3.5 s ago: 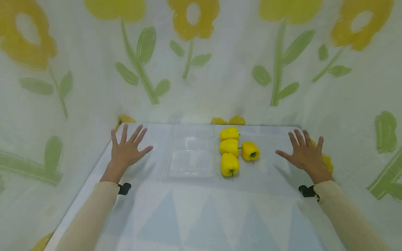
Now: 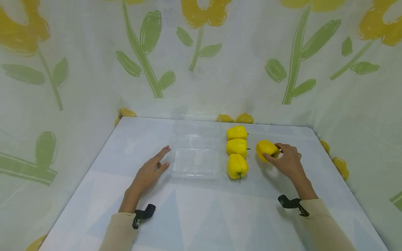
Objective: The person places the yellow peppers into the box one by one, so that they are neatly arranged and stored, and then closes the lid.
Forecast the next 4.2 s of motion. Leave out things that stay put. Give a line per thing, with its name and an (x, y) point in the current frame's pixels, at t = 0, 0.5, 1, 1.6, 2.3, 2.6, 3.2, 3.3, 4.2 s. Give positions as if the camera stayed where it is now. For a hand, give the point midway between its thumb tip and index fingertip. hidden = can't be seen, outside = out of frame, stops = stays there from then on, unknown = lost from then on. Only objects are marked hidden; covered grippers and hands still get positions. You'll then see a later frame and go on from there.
yellow bell pepper: (267, 151) (263, 149) (253, 146) (237, 143) (223, 142) (216, 141) (202, 139) (199, 139) (187, 141)
right hand: (268, 150) (265, 149) (254, 147) (238, 145) (225, 144) (217, 143) (202, 140) (199, 140) (187, 142)

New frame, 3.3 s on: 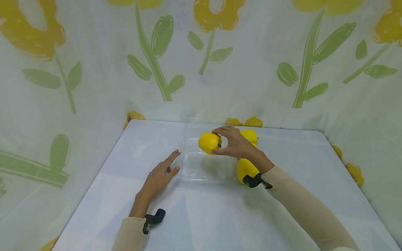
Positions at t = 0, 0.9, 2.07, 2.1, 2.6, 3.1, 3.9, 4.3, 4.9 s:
yellow bell pepper: (209, 143) (197, 145) (193, 151) (193, 151) (192, 153) stops
right hand: (210, 144) (197, 145) (193, 151) (192, 151) (192, 153) (196, 146) (225, 145) (236, 150) (245, 158)

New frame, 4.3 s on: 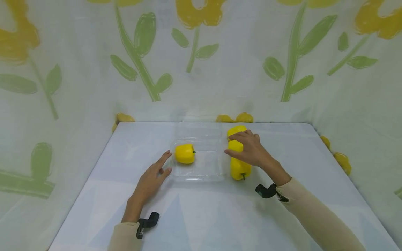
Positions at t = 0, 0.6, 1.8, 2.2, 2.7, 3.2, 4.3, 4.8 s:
yellow bell pepper: (240, 168) (240, 168) (244, 169) (244, 168) (245, 163) (243, 161) (229, 150) (222, 146)
right hand: (226, 147) (236, 154) (242, 165) (242, 166) (245, 164) (245, 162) (232, 152) (226, 149)

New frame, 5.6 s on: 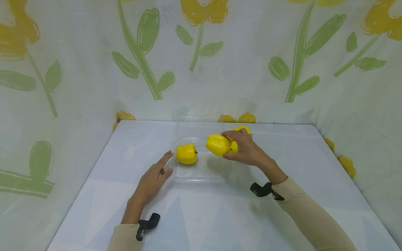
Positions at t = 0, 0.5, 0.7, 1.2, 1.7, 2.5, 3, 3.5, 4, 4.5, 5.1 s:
yellow bell pepper: (218, 145) (214, 145) (213, 146) (212, 148) (211, 151) stops
right hand: (221, 147) (216, 147) (215, 148) (214, 150) (213, 152) (212, 153) (214, 151) (222, 149) (231, 148) (240, 147) (245, 148)

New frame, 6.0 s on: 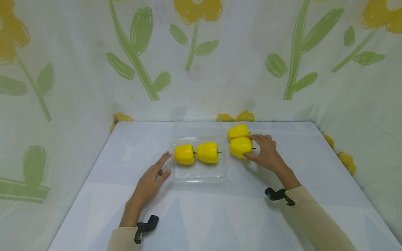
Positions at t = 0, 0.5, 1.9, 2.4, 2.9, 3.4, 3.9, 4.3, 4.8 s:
yellow bell pepper: (241, 147) (241, 146) (226, 151) (218, 154) (209, 156) (200, 159) (190, 162) (186, 164) (184, 166)
right hand: (245, 147) (246, 146) (231, 152) (223, 154) (214, 157) (205, 159) (195, 162) (191, 164) (189, 166)

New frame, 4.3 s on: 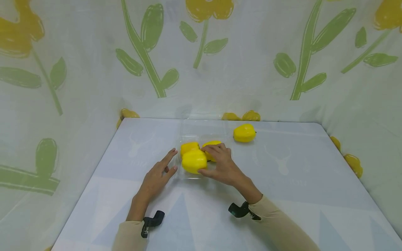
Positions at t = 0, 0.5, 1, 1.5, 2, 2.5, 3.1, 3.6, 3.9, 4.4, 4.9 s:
yellow bell pepper: (194, 161) (192, 163) (191, 164) (192, 164) (191, 165) (191, 165) (191, 168) stops
right hand: (198, 162) (195, 163) (194, 164) (195, 164) (195, 164) (195, 166) (197, 166) (209, 160) (219, 153) (229, 145) (237, 140)

